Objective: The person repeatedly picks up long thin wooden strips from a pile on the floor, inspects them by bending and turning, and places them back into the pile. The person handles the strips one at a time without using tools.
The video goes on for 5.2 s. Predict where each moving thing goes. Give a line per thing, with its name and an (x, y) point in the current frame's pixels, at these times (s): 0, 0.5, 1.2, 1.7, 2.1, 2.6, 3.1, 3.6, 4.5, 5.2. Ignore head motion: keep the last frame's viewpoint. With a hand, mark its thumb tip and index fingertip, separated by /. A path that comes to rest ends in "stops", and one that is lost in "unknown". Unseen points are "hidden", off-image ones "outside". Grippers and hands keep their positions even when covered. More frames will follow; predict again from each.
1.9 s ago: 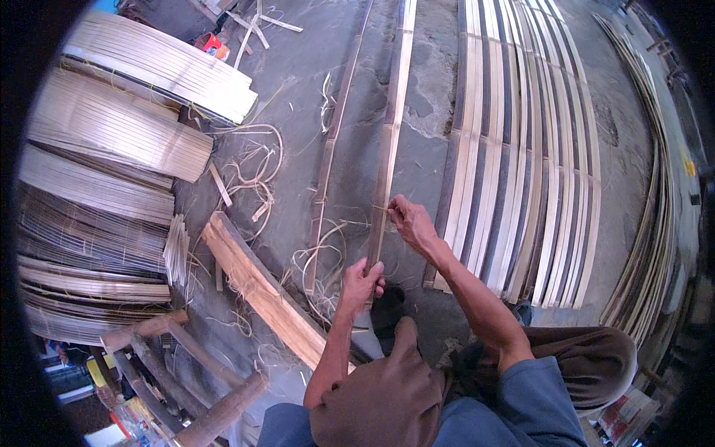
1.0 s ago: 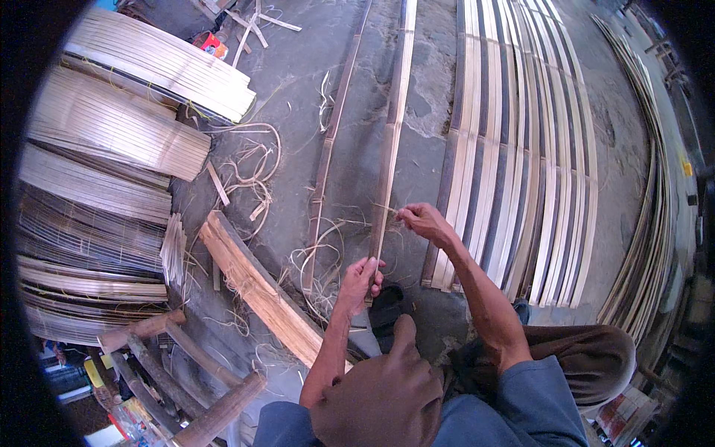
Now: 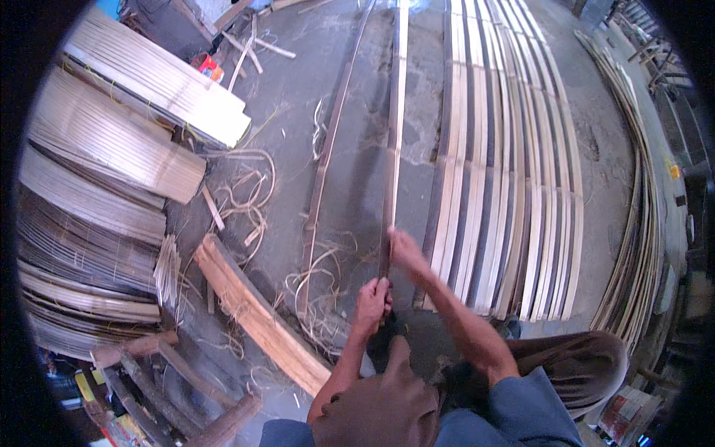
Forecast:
long split bamboo strip: (395, 136) (435, 83) (493, 90) (565, 98) (633, 119) (588, 137) (588, 161) (593, 160) (586, 164) (586, 169)
left hand: (385, 279)/(391, 289) (394, 235)/(398, 238) (500, 136)/(502, 148) (582, 149)/(579, 149) (636, 155)/(623, 148) (534, 254)/(530, 251) (522, 285)/(525, 276) (516, 296)/(525, 278) stops
right hand: (387, 233)/(384, 241) (456, 176)/(456, 184) (544, 322)/(538, 319) (535, 332)/(537, 318) (574, 293)/(581, 282) (575, 264)/(575, 261) (577, 272)/(583, 267) (575, 263)/(580, 257) (565, 258)/(568, 251) (563, 264)/(569, 255)

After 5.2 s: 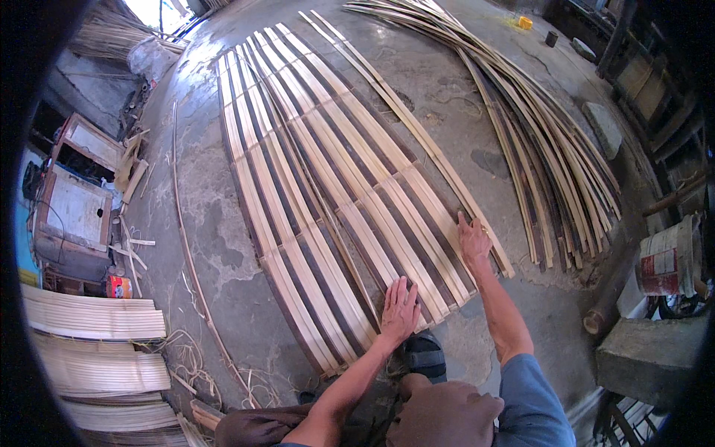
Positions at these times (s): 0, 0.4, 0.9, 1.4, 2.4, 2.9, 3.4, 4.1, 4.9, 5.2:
long split bamboo strip: (413, 126) (407, 116) (394, 101) (386, 112) (416, 131) (399, 120) (395, 123) (330, 142) stops
long bamboo strip with dark skin: (183, 237) (183, 237) (183, 237) (183, 237) (183, 237) (183, 237) (183, 237) (183, 237) (220, 296) (220, 288)
left hand: (418, 306)/(415, 284) (421, 305)/(417, 283) (422, 305)/(418, 283) (417, 307)/(413, 286) (420, 308)/(416, 287) (419, 305)/(415, 285) (421, 305)/(417, 285) (271, 225)/(269, 219) (235, 392)/(239, 394) (207, 409)/(195, 408)
right hand: (461, 231)/(462, 217) (482, 226)/(487, 212) (480, 226)/(486, 211) (469, 221)/(471, 211) (478, 223)/(484, 213) (484, 218)/(487, 209) (479, 217)/(483, 210) (495, 198)/(496, 188) (284, 281)/(283, 279) (283, 351)/(281, 348)

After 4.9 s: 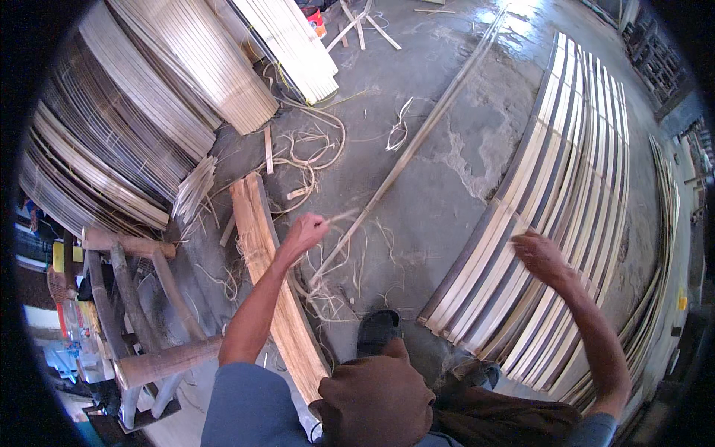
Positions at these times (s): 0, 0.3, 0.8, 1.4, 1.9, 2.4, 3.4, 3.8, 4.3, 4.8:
long bamboo strip with dark skin: (408, 154) (419, 151) (428, 133) (458, 116) (466, 159) (442, 139) (423, 112) (435, 116) (434, 161) (428, 165)
left hand: (317, 227)/(313, 230) (267, 204)/(256, 188) (348, 226)/(342, 201) (392, 254)/(373, 232) (377, 305)/(378, 305) (331, 284)/(340, 273) (332, 294)/(305, 268) (237, 256)/(217, 233) (293, 226)/(283, 206) (315, 206)/(313, 189)
right hand: (518, 249)/(513, 244) (416, 264)/(413, 258) (394, 272)/(395, 274) (423, 188)/(408, 193) (430, 207)/(426, 209) (375, 186)/(390, 202) (345, 148)/(361, 162) (308, 157)/(331, 163) (321, 206)/(327, 210) (331, 199)/(331, 209)

